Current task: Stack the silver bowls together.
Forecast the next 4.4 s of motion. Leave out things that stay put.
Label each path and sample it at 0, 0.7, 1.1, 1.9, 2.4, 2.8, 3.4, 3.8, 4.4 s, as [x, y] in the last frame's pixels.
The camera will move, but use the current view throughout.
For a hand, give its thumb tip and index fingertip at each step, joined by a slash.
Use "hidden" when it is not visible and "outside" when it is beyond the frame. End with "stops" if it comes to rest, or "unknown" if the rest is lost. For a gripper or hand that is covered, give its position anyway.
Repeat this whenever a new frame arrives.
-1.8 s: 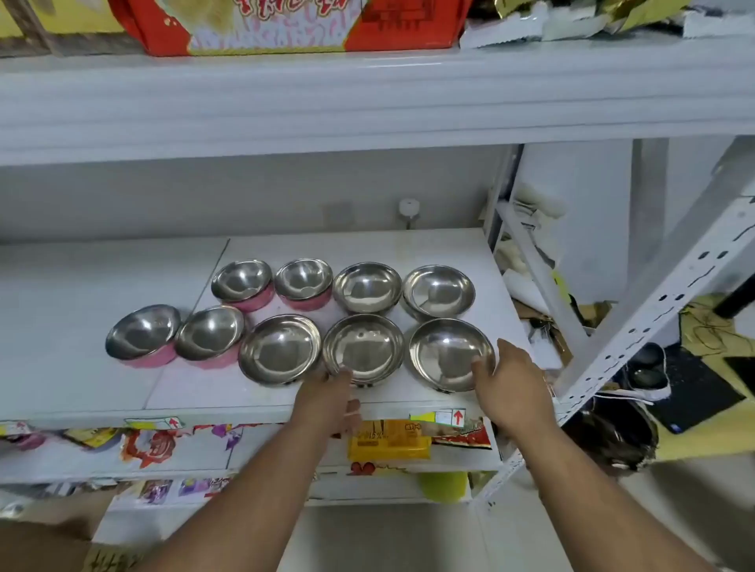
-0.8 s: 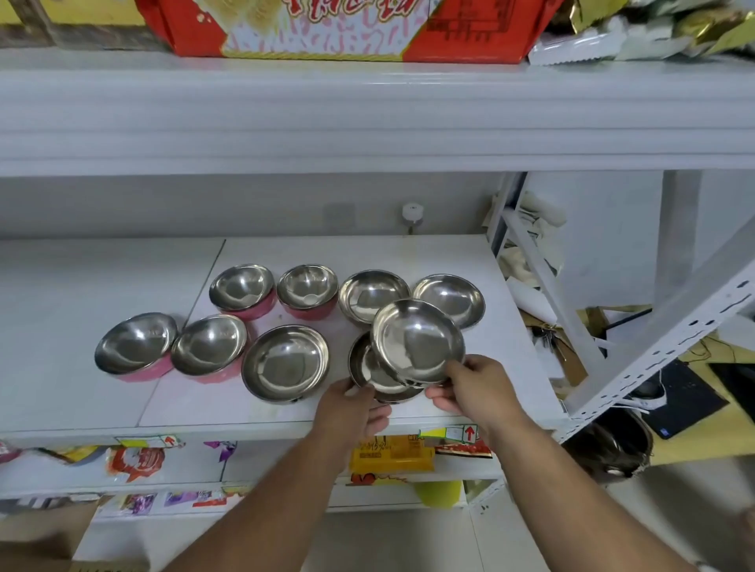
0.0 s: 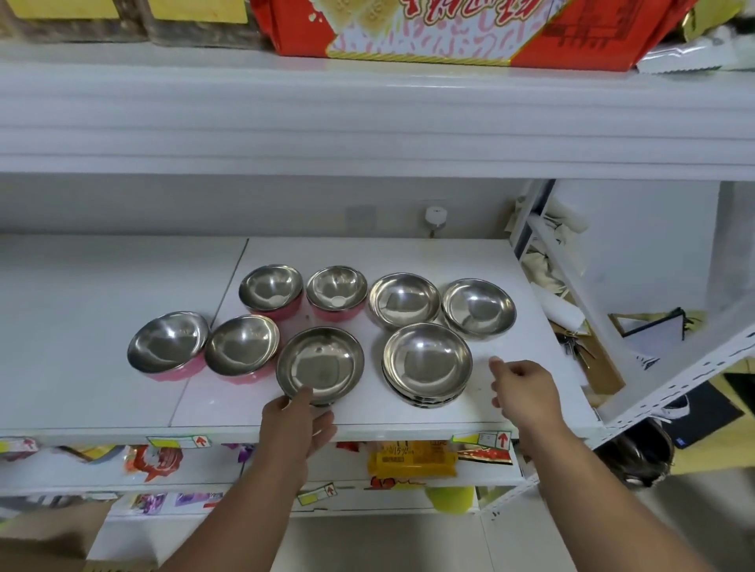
silver steel bowl: [320, 364] [320, 358] [337, 339] [424, 338] [425, 353] [427, 363] stops
silver steel bowl: [478, 308] [478, 307] [481, 308] [513, 282] [467, 311] [440, 329] [429, 349] stops
left hand: [312, 385]/[313, 393] [313, 385]/[308, 380] [327, 363]/[320, 358] [385, 346]/[391, 352] [387, 352]/[393, 361] [379, 346]/[389, 365] [357, 343]/[368, 343] [357, 329]/[354, 326] [377, 306]/[383, 304]
right hand: [495, 356]/[492, 375] [497, 325]/[493, 335] [497, 335]/[488, 338] [545, 316]/[535, 319] [504, 334]/[495, 339] [477, 347]/[470, 353] [489, 323]/[486, 348] [473, 303]/[464, 313] [449, 297]/[440, 302]

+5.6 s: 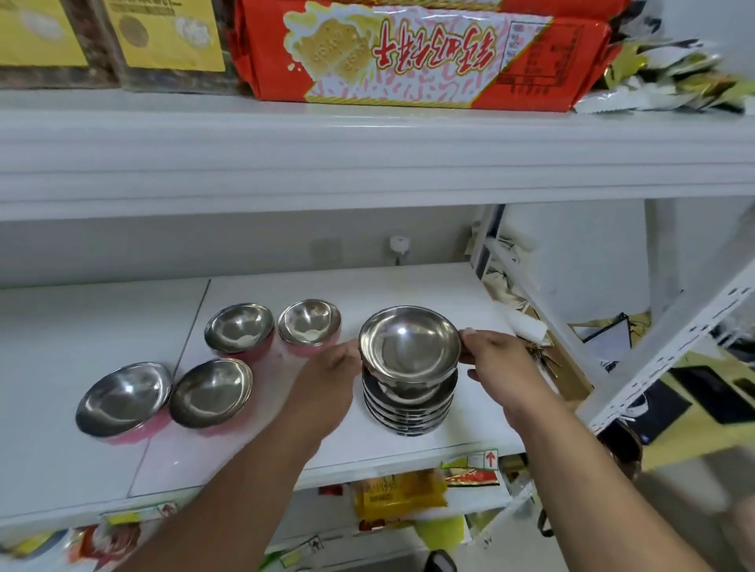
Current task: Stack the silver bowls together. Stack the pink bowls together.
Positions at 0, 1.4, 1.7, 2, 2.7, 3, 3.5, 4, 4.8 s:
silver steel bowl: [409, 346] [411, 363] stops
pink bowl with steel lining: [124, 402] [124, 402] [124, 402] [124, 402] [124, 402] [126, 401] [138, 398] [136, 403] [210, 420]
pink bowl with steel lining: [211, 395] [211, 395] [211, 395] [211, 395] [211, 395] [211, 395] [215, 394] [227, 384] [209, 392]
left hand: [355, 353]/[389, 354] [284, 461]/[259, 416] [259, 504]/[232, 451] [221, 494]/[201, 444] [85, 449]/[90, 416] [74, 429]/[80, 406] [88, 424]/[104, 414] [75, 434]/[100, 415] [151, 431]/[157, 412]
right hand: [469, 331]/[445, 353] [322, 490]/[314, 428] [324, 511]/[322, 448] [295, 481]/[305, 424] [210, 433]/[243, 397] [215, 414]/[248, 399] [232, 406]/[234, 417] [240, 404]/[226, 421] [221, 398]/[217, 420]

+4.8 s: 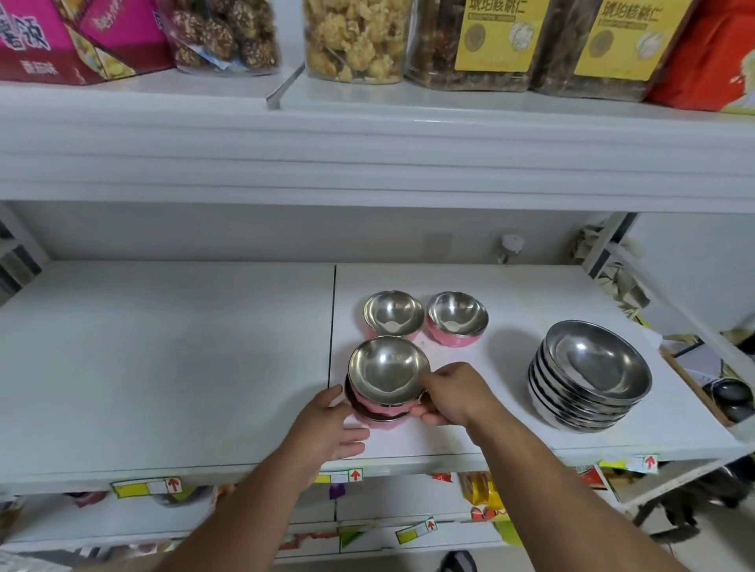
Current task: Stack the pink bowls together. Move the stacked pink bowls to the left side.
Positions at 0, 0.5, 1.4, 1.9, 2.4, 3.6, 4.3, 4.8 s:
pink bowl with steel lining: [388, 373] [381, 384] [381, 384] [381, 384] [381, 384] [381, 384] [384, 388] [385, 391]
pink bowl with steel lining: [393, 315] [393, 315] [394, 316] [362, 302] [366, 346] [383, 375] stops
pink bowl with steel lining: [457, 317] [457, 317] [457, 315] [461, 301] [457, 309] [386, 352] stops
left hand: [359, 403]/[345, 387] [329, 372]/[324, 359] [378, 327]/[382, 328] [337, 320]/[342, 311] [329, 354]/[338, 353] [333, 375]/[341, 370] [344, 385]/[356, 377] [357, 393]/[368, 381]
right hand: [425, 379]/[418, 399] [448, 354]/[451, 374] [468, 341]/[455, 337] [477, 325]/[464, 325] [485, 332]/[467, 341] [421, 361]/[416, 379] [433, 383]/[418, 383] [421, 389]/[397, 393]

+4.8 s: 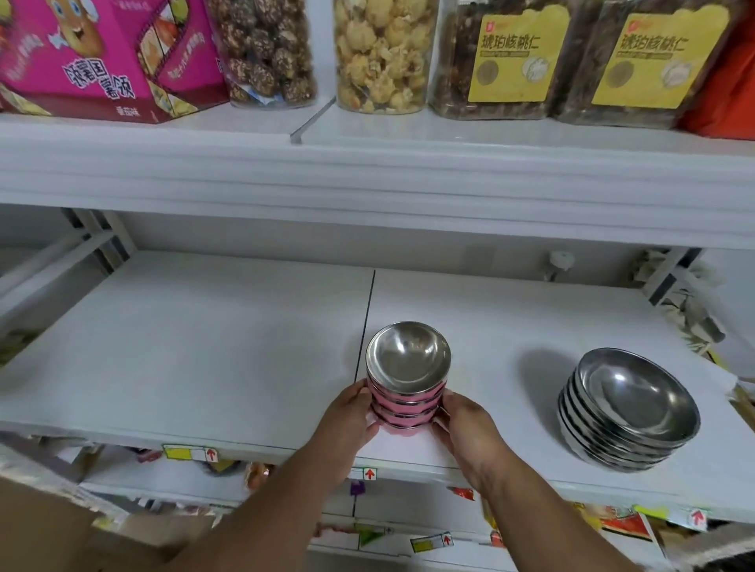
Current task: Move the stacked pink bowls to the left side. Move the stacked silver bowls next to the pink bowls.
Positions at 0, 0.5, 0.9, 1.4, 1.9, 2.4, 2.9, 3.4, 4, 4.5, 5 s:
pink bowl with steel lining: [405, 413] [354, 386] [315, 387] [315, 385] [321, 354] [323, 327] stops
pink bowl with steel lining: [406, 397] [354, 371] [314, 372] [313, 370] [320, 339] [322, 313] stops
pink bowl with steel lining: [407, 380] [352, 353] [307, 353] [307, 352] [317, 322] [320, 297] stops
pink bowl with steel lining: [408, 359] [353, 332] [310, 333] [309, 333] [317, 304] [320, 279] stops
left hand: [376, 395]/[388, 385] [320, 372]/[337, 361] [277, 365]/[292, 358] [274, 381]/[287, 367] [285, 348]/[298, 337] [295, 321]/[304, 319] [302, 356]/[297, 338] [339, 420]/[331, 385] [452, 523]/[434, 465] outside/[524, 508] [590, 429]/[566, 424]
right hand: [439, 400]/[415, 401] [393, 374]/[368, 375] [339, 374]/[323, 382] [335, 387]/[315, 369] [340, 351]/[331, 363] [340, 323]/[326, 327] [342, 351]/[357, 341] [372, 409]/[386, 375] [497, 522]/[505, 469] outside/[643, 530] [723, 455]/[694, 449]

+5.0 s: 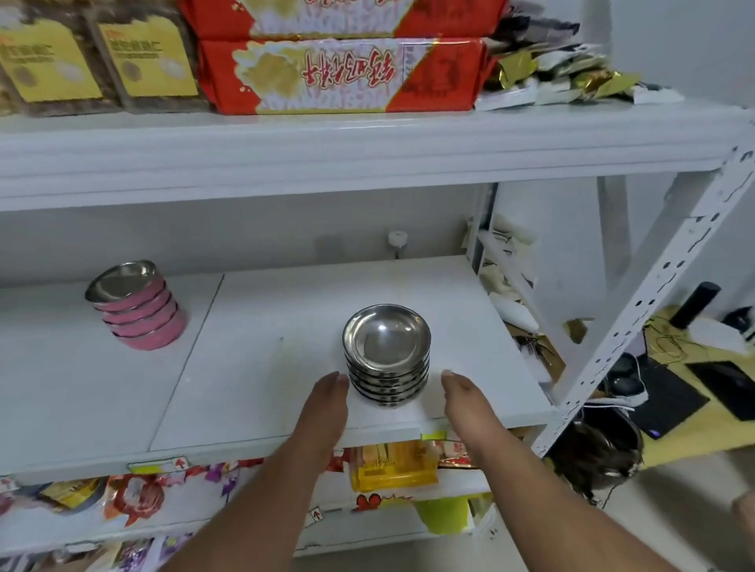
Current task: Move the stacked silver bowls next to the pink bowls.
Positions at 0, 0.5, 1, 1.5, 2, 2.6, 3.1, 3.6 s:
silver steel bowl: [387, 384] [392, 384] [325, 380] [213, 393] [208, 393] [207, 390] [210, 377] [225, 342]
silver steel bowl: [387, 374] [391, 373] [322, 369] [208, 381] [203, 383] [201, 380] [204, 367] [220, 333]
silver steel bowl: [387, 363] [391, 361] [321, 357] [201, 370] [197, 371] [195, 368] [198, 356] [214, 323]
silver steel bowl: [387, 351] [391, 349] [318, 344] [197, 357] [194, 359] [191, 356] [194, 344] [211, 312]
silver steel bowl: [387, 339] [389, 336] [316, 330] [193, 343] [191, 345] [188, 343] [191, 332] [207, 301]
left hand: [343, 374]/[343, 376] [347, 346]/[363, 347] [262, 345]/[287, 344] [131, 359]/[163, 355] [130, 359]/[163, 355] [132, 382]/[153, 368] [146, 374]/[161, 360] [170, 336]/[181, 326]
right hand: [447, 372]/[445, 375] [437, 343]/[416, 351] [363, 336]/[345, 344] [237, 353]/[222, 360] [224, 352]/[220, 362] [225, 377]/[216, 367] [220, 369]/[201, 361] [237, 333]/[217, 333]

